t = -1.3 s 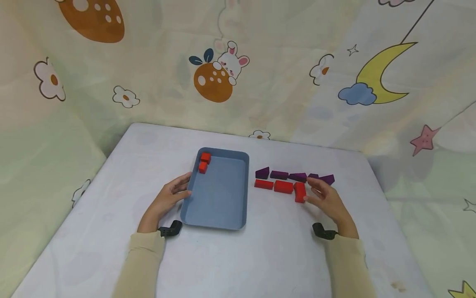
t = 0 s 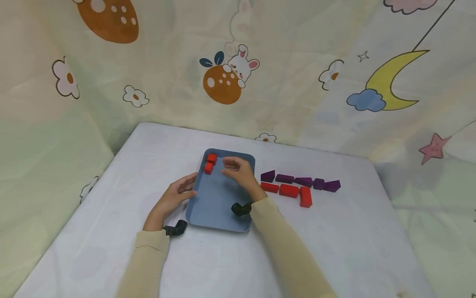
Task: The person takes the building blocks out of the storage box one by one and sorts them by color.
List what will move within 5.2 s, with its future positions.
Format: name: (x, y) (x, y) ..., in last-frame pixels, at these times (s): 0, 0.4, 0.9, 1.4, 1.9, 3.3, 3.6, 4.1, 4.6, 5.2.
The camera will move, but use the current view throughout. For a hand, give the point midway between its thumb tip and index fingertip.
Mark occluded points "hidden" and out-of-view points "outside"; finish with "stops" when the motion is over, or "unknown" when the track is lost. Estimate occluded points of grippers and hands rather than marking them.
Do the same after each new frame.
small red polygonal block: (208, 168) (208, 167) (210, 165) (239, 169) (286, 179) (317, 194) stops
right hand: (223, 166) (210, 168) (210, 166) (239, 170) (288, 179) (326, 190) (307, 181) (266, 165) (235, 158) (224, 160)

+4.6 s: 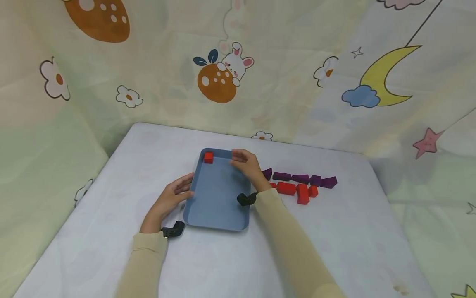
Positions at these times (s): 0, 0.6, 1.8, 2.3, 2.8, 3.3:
red cube block: (208, 157) (208, 157) (222, 155) (269, 170) (312, 180) (326, 187)
right hand: (232, 157) (220, 159) (226, 155) (273, 169) (316, 179) (331, 187)

